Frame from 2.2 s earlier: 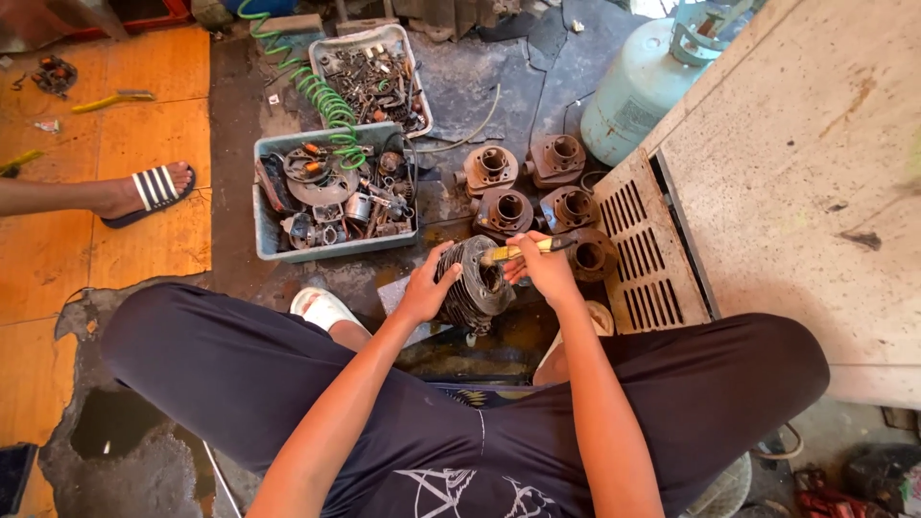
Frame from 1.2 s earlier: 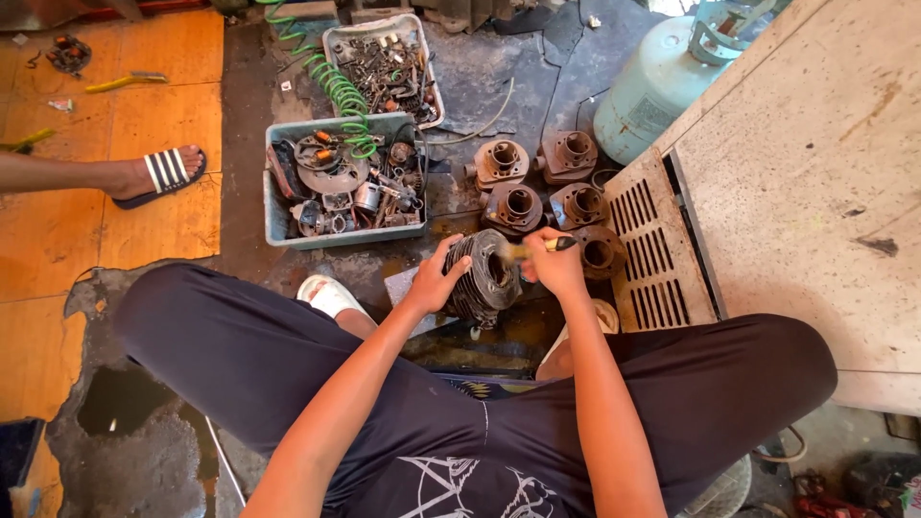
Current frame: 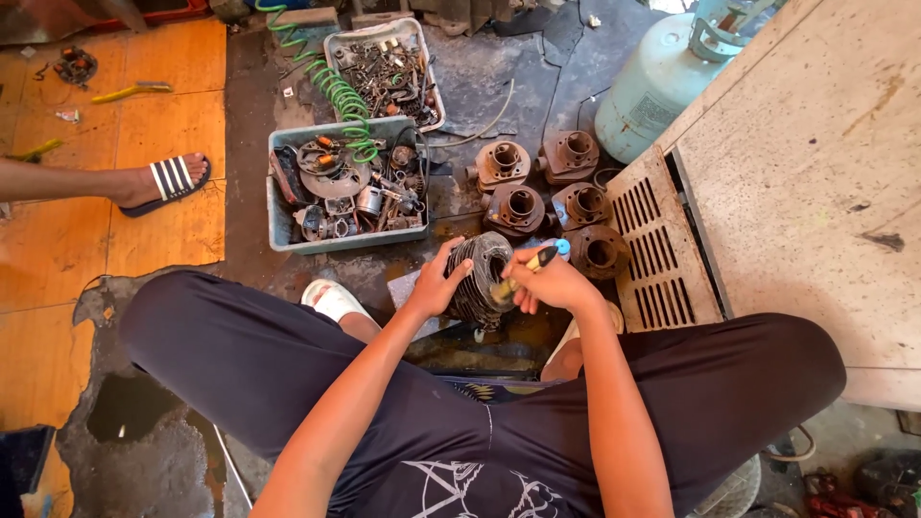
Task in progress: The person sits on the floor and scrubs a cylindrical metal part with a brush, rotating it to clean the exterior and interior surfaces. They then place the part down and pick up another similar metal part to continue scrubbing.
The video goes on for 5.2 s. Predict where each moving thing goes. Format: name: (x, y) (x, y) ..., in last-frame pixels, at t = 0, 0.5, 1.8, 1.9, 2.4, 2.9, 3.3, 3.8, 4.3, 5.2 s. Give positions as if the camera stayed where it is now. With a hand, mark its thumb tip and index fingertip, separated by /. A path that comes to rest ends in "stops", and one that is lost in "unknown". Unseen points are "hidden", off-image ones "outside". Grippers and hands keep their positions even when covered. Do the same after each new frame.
yellow brush with black handle tip: (525, 270) (534, 269) (535, 246) (537, 244) (535, 243) (531, 250) (533, 244) (540, 258) (531, 266) (514, 296)
right hand: (516, 270)/(510, 281) (533, 263)/(532, 276) (532, 233)/(528, 247) (531, 231)/(526, 246) (531, 232)/(523, 241) (523, 241)/(518, 249) (526, 232)/(518, 239) (536, 250)/(535, 267) (531, 257)/(529, 270) (504, 287)/(494, 291)

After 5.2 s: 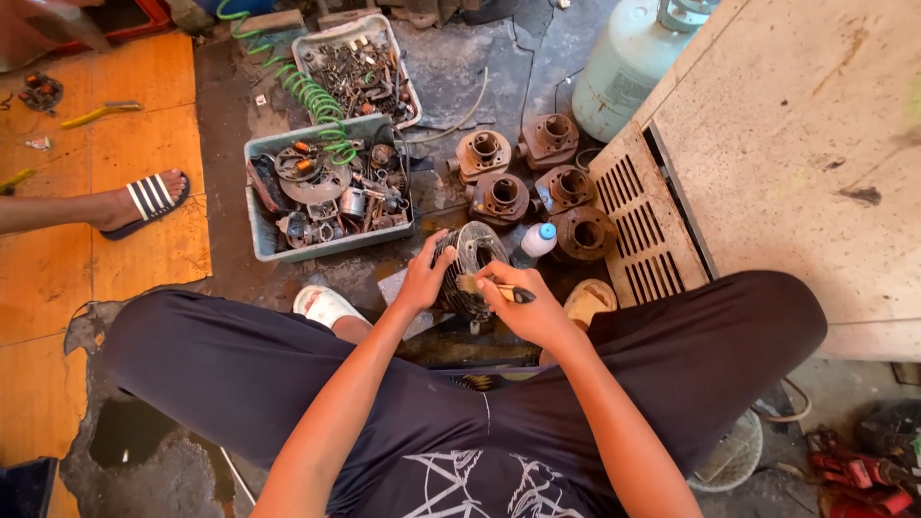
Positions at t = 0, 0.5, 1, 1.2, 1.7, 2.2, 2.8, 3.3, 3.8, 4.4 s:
yellow brush with black handle tip: (497, 289) (508, 302) (506, 292) (503, 255) (517, 230) (514, 236) (505, 245) (516, 249) (529, 243) (519, 251)
right hand: (485, 281)/(477, 286) (506, 298)/(502, 309) (495, 282)/(489, 291) (496, 239)/(488, 248) (510, 217)/(506, 229) (508, 225)/(499, 229) (502, 232)/(497, 243) (514, 237)/(505, 244) (522, 233)/(520, 239) (508, 244)/(501, 253)

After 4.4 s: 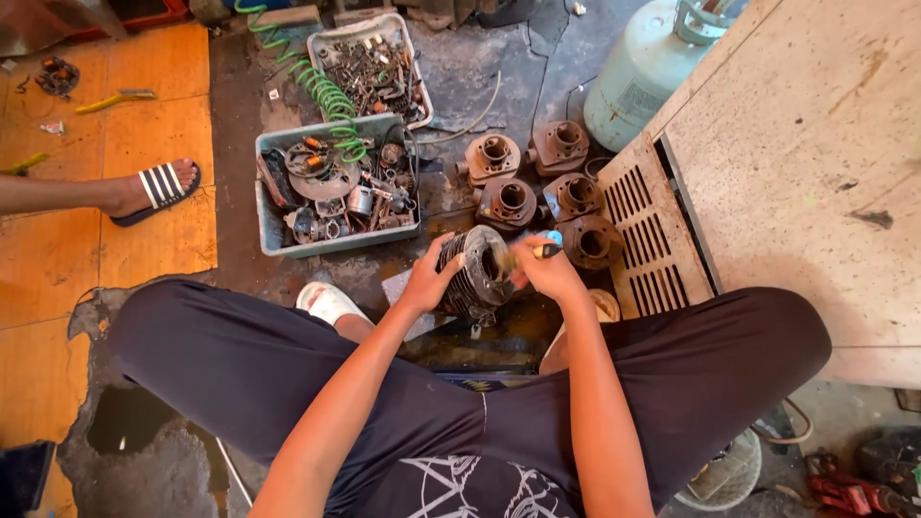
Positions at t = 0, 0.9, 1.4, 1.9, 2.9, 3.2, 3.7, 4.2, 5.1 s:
yellow brush with black handle tip: (528, 256) (530, 258) (530, 271) (517, 277) (524, 251) (529, 251) (521, 255) (518, 257) (490, 308)
left hand: (465, 254)/(453, 232) (466, 255)/(453, 234) (464, 253)/(452, 232) (463, 253)/(451, 233) (463, 253)/(451, 232) (464, 254)/(453, 232) (466, 253)/(454, 232) (464, 253)/(452, 232) (440, 236)/(448, 229)
right hand: (517, 249)/(510, 257) (523, 251)/(520, 267) (529, 259)/(514, 268) (509, 269)/(499, 283) (526, 240)/(508, 241) (523, 242)/(510, 244) (508, 250)/(504, 260) (505, 252)/(501, 263) (477, 307)/(477, 320)

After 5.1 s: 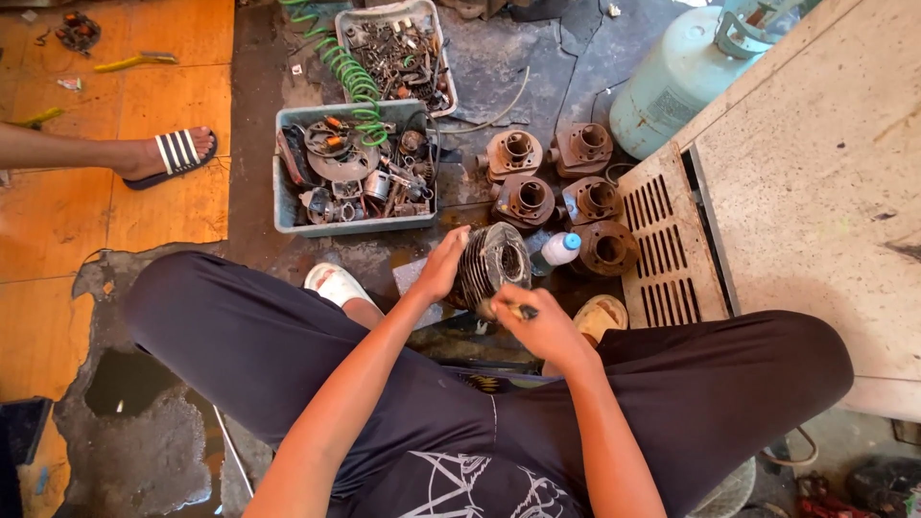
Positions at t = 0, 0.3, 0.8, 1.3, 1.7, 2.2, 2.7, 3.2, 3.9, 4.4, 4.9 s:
yellow brush with black handle tip: (514, 308) (521, 305) (525, 300) (530, 304) (559, 279) (551, 281) (516, 217) (512, 206) (545, 258) (538, 257) (527, 254)
left hand: (464, 230)/(469, 222) (466, 233)/(471, 225) (471, 235)/(475, 225) (470, 235)/(471, 226) (484, 246)/(470, 223) (496, 267)/(463, 216) (501, 286)/(460, 221) (501, 288)/(460, 222) (493, 269)/(461, 227) (495, 257)/(453, 242) (474, 243)/(458, 242)
right hand: (500, 306)/(500, 319) (514, 299)/(513, 313) (516, 297)/(514, 306) (528, 303)/(529, 305) (550, 269)/(551, 277) (541, 272)/(545, 278) (508, 209)/(512, 221) (507, 200)/(509, 207) (531, 244)/(524, 253) (522, 242)/(517, 252) (517, 236)/(514, 251)

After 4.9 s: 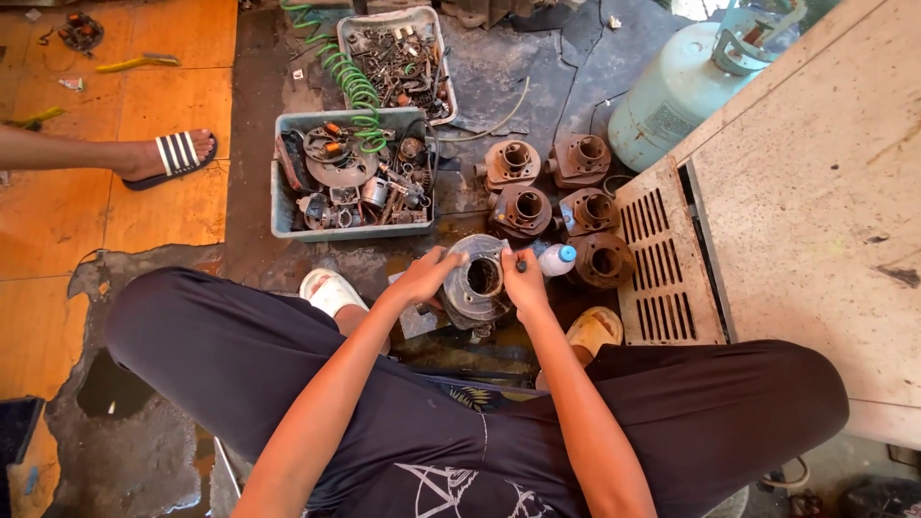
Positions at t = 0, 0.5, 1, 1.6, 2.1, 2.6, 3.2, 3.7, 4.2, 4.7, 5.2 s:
finned metal engine cylinder: (476, 282) (459, 279) (459, 280) (447, 274) (446, 272) (440, 272) (440, 274) (440, 273) (445, 284) (454, 282) (455, 283)
yellow brush with black handle tip: (520, 266) (497, 270) (519, 254) (529, 271) (532, 249) (523, 262) (516, 281) (523, 257) (522, 245) (531, 240) (500, 249)
left hand: (466, 256)/(450, 254) (442, 243)/(433, 250) (457, 260)/(436, 236) (445, 253)/(436, 228) (443, 252)/(435, 226) (435, 251)/(430, 227) (438, 253)/(430, 227) (438, 252)/(430, 228) (447, 260)/(440, 232) stops
right hand: (510, 249)/(507, 264) (483, 251)/(495, 257) (506, 232)/(502, 237) (531, 258)/(519, 265) (543, 235)/(522, 236) (523, 249)/(510, 255) (509, 271)/(503, 282) (520, 247)/(508, 252) (533, 233)/(521, 243) (529, 229)/(527, 235) (493, 236)/(486, 237)

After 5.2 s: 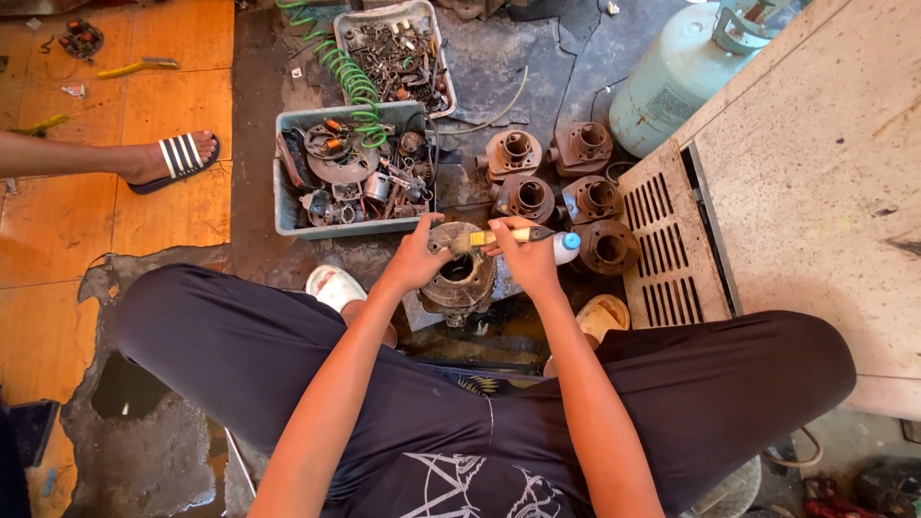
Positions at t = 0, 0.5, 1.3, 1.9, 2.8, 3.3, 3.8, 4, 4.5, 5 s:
yellow brush with black handle tip: (501, 236) (527, 229) (521, 227) (545, 245) (540, 239) (521, 292) (506, 293) (507, 299) (505, 299) (516, 297)
left hand: (450, 253)/(442, 219) (454, 255)/(443, 220) (462, 259)/(444, 220) (461, 261)/(442, 225) (456, 257)/(432, 239) (459, 248)/(435, 234) (458, 242)/(434, 230) stops
right hand: (493, 223)/(487, 224) (525, 220)/(520, 225) (523, 215)/(514, 222) (542, 227)/(541, 238) (537, 226)/(528, 237) (515, 295)/(506, 292) (499, 291)/(490, 292) (495, 295)/(488, 302) (498, 304)/(488, 306) (508, 300)/(497, 301)

